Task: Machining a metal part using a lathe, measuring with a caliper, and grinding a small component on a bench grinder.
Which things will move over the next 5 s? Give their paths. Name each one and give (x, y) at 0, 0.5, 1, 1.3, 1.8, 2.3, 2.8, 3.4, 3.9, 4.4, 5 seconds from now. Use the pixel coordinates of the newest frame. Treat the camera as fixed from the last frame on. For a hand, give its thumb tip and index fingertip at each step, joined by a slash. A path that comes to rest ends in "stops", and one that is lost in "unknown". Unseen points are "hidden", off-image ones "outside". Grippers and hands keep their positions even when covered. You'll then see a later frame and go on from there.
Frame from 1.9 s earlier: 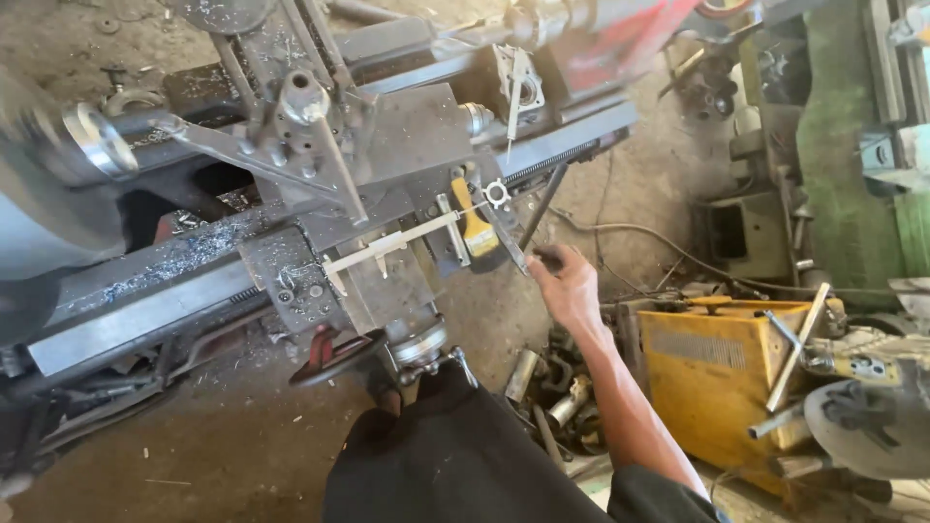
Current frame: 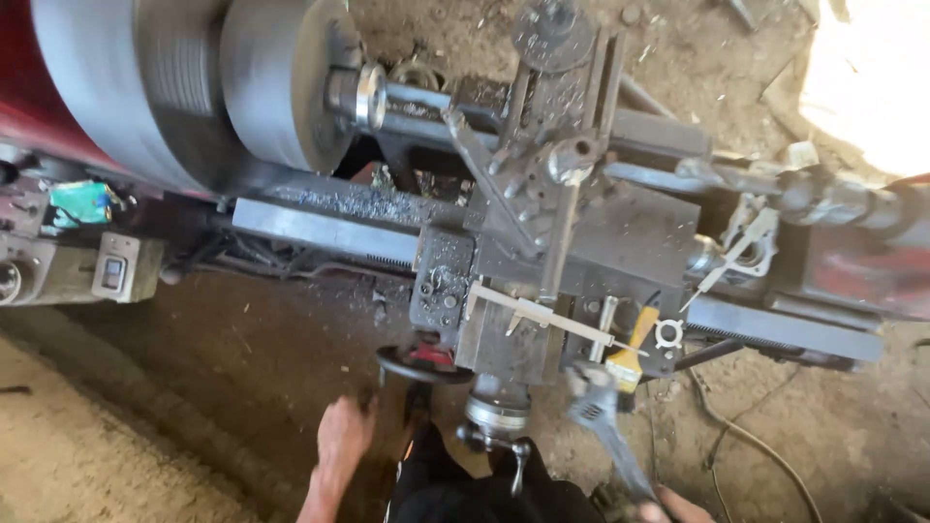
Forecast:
adjustable steel wrench: (616, 447) (375, 243) (430, 169) (431, 164) (422, 171) (422, 177) (420, 183) (418, 182) (424, 181) (426, 187) (473, 177)
left hand: (385, 392)/(377, 396) (378, 243)/(396, 262) (436, 170)/(445, 199) (438, 175)/(449, 211) (398, 222)/(420, 266) (399, 226)/(418, 266) (400, 229)/(420, 263) (398, 229)/(417, 269) (399, 226)/(420, 264) (400, 217)/(418, 253) (444, 207)/(449, 216)
right hand: (622, 489)/(618, 503) (409, 449)/(436, 363) (419, 125)/(405, 166) (420, 111)/(406, 151) (454, 114)/(406, 167) (453, 118)/(404, 162) (446, 120)/(419, 157) (433, 129)/(413, 145) (445, 121)/(419, 146) (423, 154)/(408, 169) (469, 198)/(470, 224)

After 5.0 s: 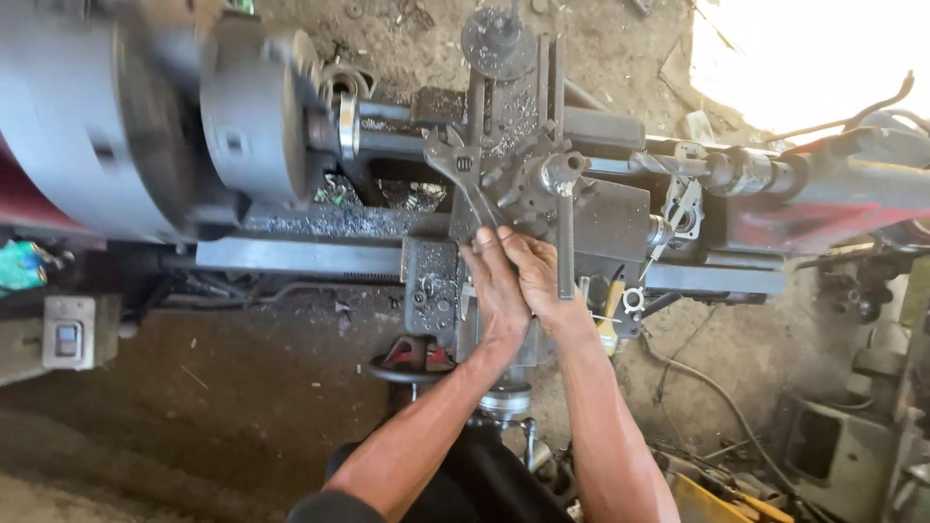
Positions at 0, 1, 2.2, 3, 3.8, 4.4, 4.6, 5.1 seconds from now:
adjustable steel wrench: (480, 208) (388, 220) (401, 261) (387, 196) (441, 217) (411, 195) (407, 197) (414, 295)
left hand: (464, 240)/(455, 242) (391, 257)/(393, 256) (399, 290)/(400, 295) (374, 215)/(367, 240) (445, 257)/(448, 261) (404, 228)/(399, 219) (406, 225)/(403, 214) (443, 342)/(421, 303)
right hand: (484, 229)/(479, 248) (439, 140)/(453, 144) (429, 146)/(448, 148) (455, 142)/(441, 135) (449, 118)/(445, 126) (433, 158)/(436, 141) (429, 132)/(431, 128) outside

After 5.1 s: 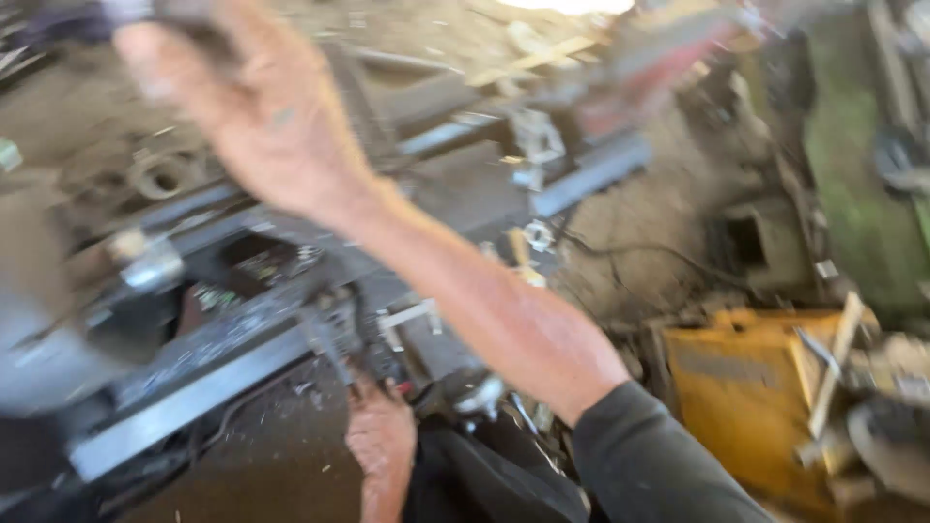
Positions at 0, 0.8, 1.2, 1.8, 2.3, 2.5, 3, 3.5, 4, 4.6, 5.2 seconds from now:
small metal cutting tool bit: hidden (856, 261) outside outside outside outside outside outside outside outside outside
left hand: (391, 379)/(349, 359) (835, 286)/(833, 263) outside outside outside outside outside outside outside outside outside
right hand: (171, 68)/(180, 49) (864, 266)/(852, 263) outside/(928, 206) outside outside outside outside outside outside outside outside

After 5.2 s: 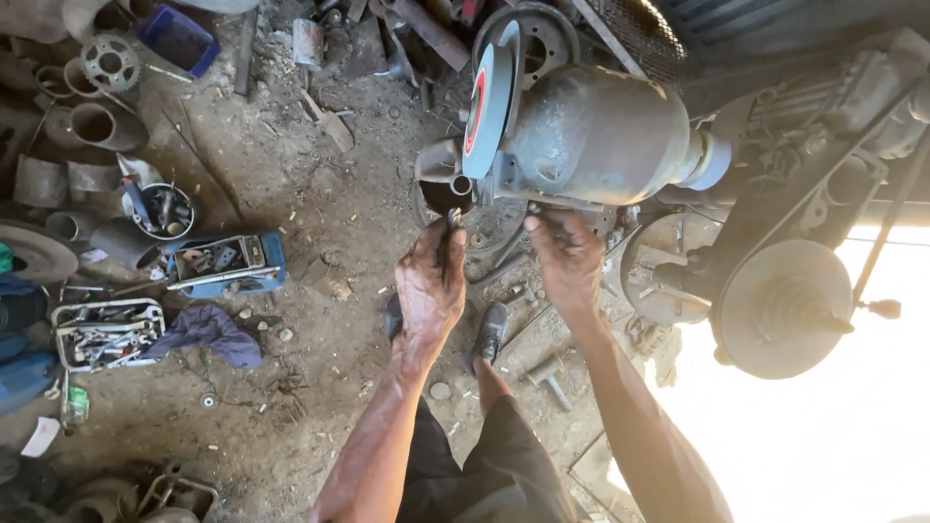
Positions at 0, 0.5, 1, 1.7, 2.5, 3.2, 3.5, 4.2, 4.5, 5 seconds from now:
small metal cutting tool bit: (452, 221) (472, 191) stops
left hand: (455, 230)/(460, 234) (477, 204)/(470, 195) (476, 200)/(469, 190) (477, 199)/(470, 186) (476, 198)/(468, 187) (471, 197)/(468, 188) (471, 196)/(469, 191) (470, 191)/(472, 186) (473, 195)/(472, 194) (473, 194)/(468, 186)
right hand: (537, 213)/(541, 212) (484, 198)/(487, 188) (481, 192)/(484, 182) (481, 196)/(483, 185) (484, 195)/(483, 184) (476, 194)/(478, 180) stops

